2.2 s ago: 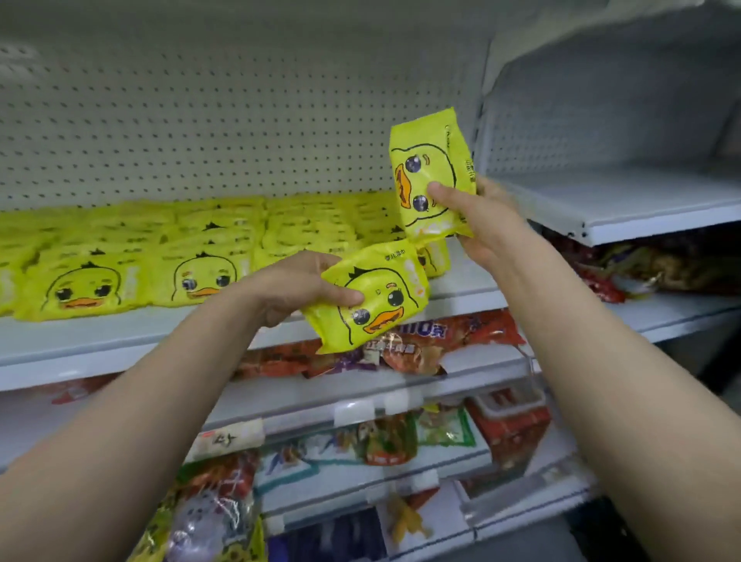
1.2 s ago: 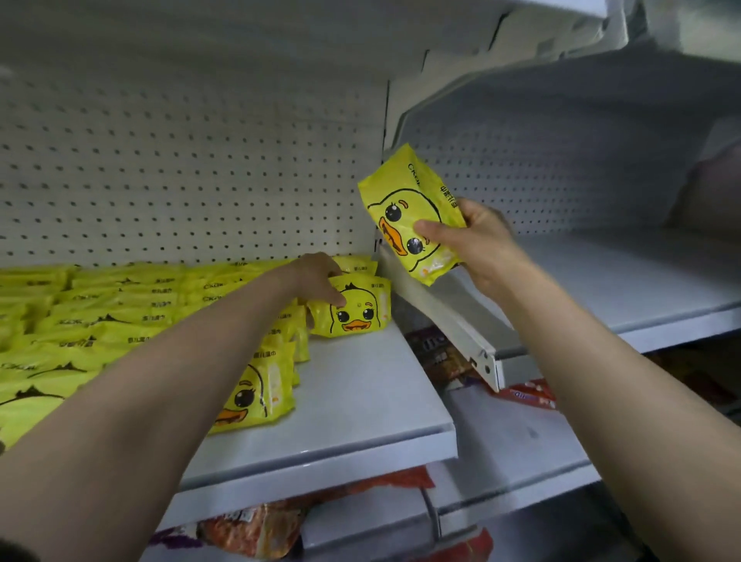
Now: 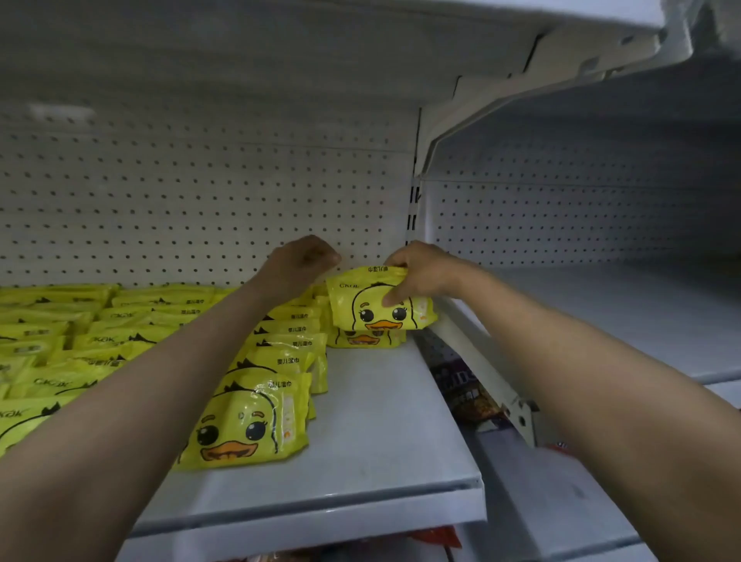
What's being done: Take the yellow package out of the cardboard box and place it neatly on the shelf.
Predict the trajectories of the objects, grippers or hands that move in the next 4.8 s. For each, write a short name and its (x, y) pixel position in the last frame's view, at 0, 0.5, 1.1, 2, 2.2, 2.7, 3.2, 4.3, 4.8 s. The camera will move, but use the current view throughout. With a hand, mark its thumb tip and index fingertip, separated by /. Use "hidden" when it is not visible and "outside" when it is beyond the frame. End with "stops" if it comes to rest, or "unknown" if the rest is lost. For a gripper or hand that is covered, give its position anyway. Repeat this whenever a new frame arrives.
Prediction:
yellow duck wipes pack: (379, 301) (369, 332) (368, 334) (375, 332) stops
left hand: (338, 256)/(335, 258) (348, 321)/(338, 295) (330, 321)/(322, 296) outside unknown
right hand: (383, 306)/(381, 284) (368, 336)/(365, 300) (362, 338)/(359, 295) outside outside unknown

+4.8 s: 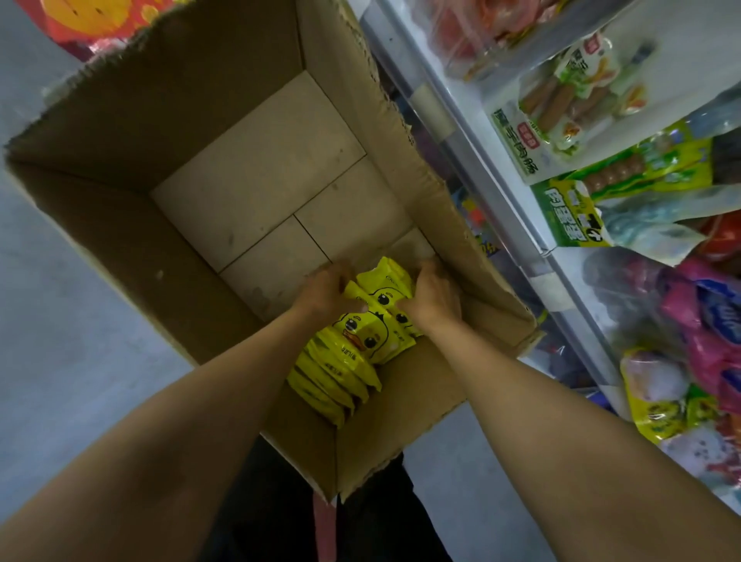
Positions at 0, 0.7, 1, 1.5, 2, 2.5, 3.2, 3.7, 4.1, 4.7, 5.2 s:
yellow duck wipes pack: (368, 324) (353, 313) (431, 414) outside hidden hidden outside outside outside hidden hidden
yellow duck wipes pack: (388, 291) (460, 267) (685, 398) hidden hidden hidden hidden hidden hidden outside outside
left hand: (366, 309)/(352, 288) (356, 312)/(349, 292) (420, 401)/(397, 390) outside unknown
right hand: (396, 299)/(417, 269) (462, 266)/(467, 265) (680, 382)/(675, 368) unknown

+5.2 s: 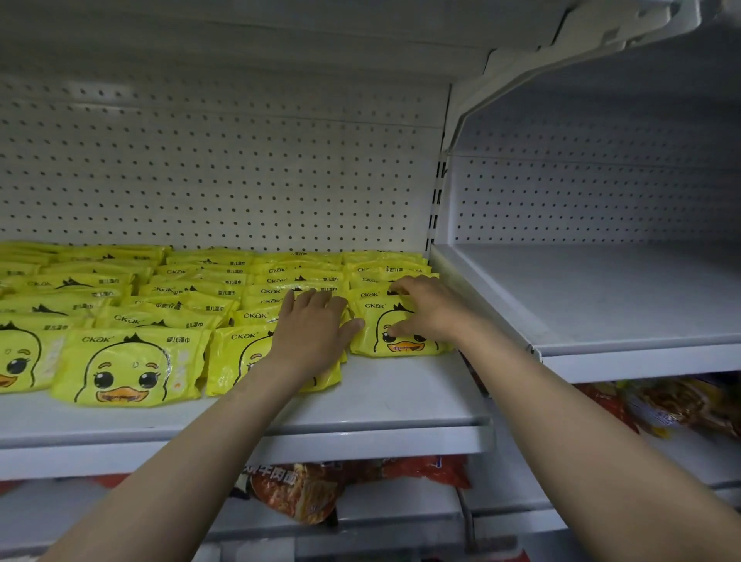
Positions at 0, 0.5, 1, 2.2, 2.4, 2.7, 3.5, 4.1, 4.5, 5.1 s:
left hand: (359, 319)/(344, 300) (359, 316)/(343, 297) (292, 288)/(274, 267) unknown
right hand: (386, 334)/(390, 288) (382, 331)/(390, 291) (313, 289)/(325, 249) unknown

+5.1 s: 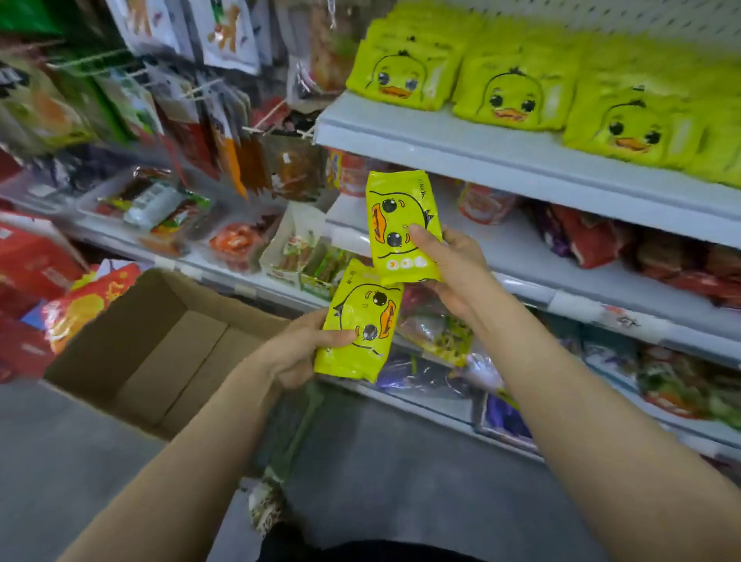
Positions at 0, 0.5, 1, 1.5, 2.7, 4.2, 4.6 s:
yellow duck wipes pack: (360, 321) outside outside outside outside hidden hidden
yellow duck wipes pack: (404, 227) outside outside outside outside outside hidden
left hand: (365, 343)/(369, 323) (735, 320)/(719, 308) outside outside outside outside outside
right hand: (408, 233)/(409, 230) outside outside outside outside outside outside

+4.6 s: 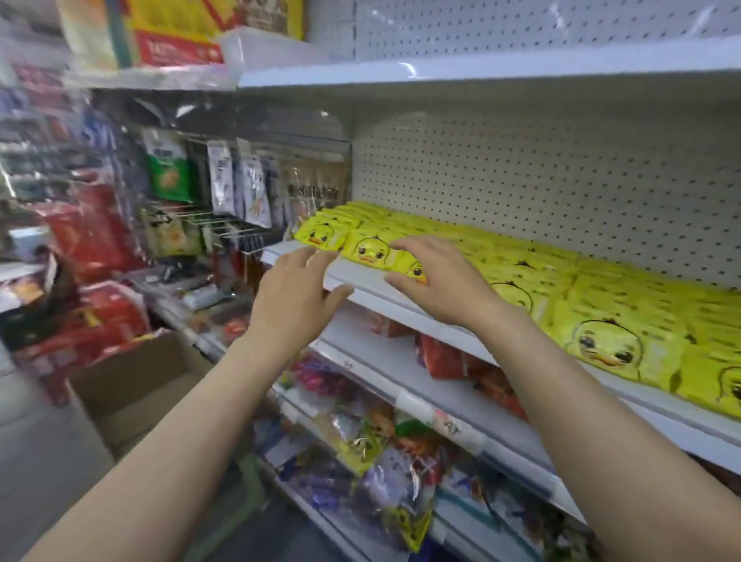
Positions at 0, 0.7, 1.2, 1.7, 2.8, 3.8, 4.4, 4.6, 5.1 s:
yellow duck wipes pack: hidden (131, 474) (131, 474) (131, 474) (140, 417) (188, 333) (270, 249) (291, 242) (312, 235)
yellow duck wipes pack: hidden (164, 461) (164, 461) (164, 461) (189, 400) (200, 281) (285, 238) (306, 223) (321, 209)
left hand: (349, 285)/(330, 253) (119, 282)/(111, 258) (118, 304)/(118, 290) (139, 385)/(145, 384) (147, 415)/(143, 409) (187, 328)/(202, 323) (265, 244)/(279, 237) (287, 234)/(302, 226) (311, 228)/(320, 219)
right hand: (387, 276)/(392, 248) (138, 272)/(143, 251) (135, 296)/(144, 287) (163, 383)/(179, 383) (194, 405)/(204, 407) (207, 291)/(224, 289) (297, 251)/(314, 244) (318, 236)/(333, 230) (330, 220)/(346, 214)

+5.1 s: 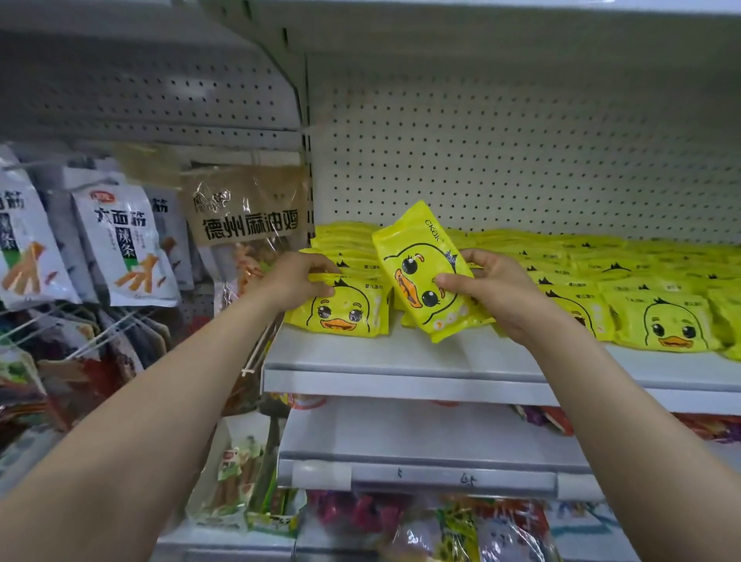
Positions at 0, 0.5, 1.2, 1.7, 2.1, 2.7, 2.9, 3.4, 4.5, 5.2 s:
yellow duck wipes pack: (338, 305) (344, 304) (341, 303) (341, 305) (343, 293) (349, 283) (348, 284) (344, 283) (347, 285) (349, 290)
yellow duck wipes pack: (428, 271) (440, 270) (445, 319) (453, 311) (453, 311) (453, 311) (453, 311) (453, 311) (453, 311) (453, 319)
left hand: (333, 294)/(337, 273) (366, 325)/(358, 289) (373, 326)/(366, 286) (335, 336)/(337, 296) (342, 322)/(338, 271) (350, 310)/(347, 251) (347, 313)/(345, 252) (343, 310)/(318, 245) (341, 316)/(341, 271) (443, 350)/(449, 302)
right hand: (434, 283)/(439, 264) (453, 279)/(454, 259) (448, 319)/(443, 277) (346, 335)/(342, 304) (346, 322)/(348, 282) (351, 306)/(355, 253) (353, 309)/(353, 252) (356, 310)/(351, 256) (359, 308)/(356, 264) (461, 348)/(454, 304)

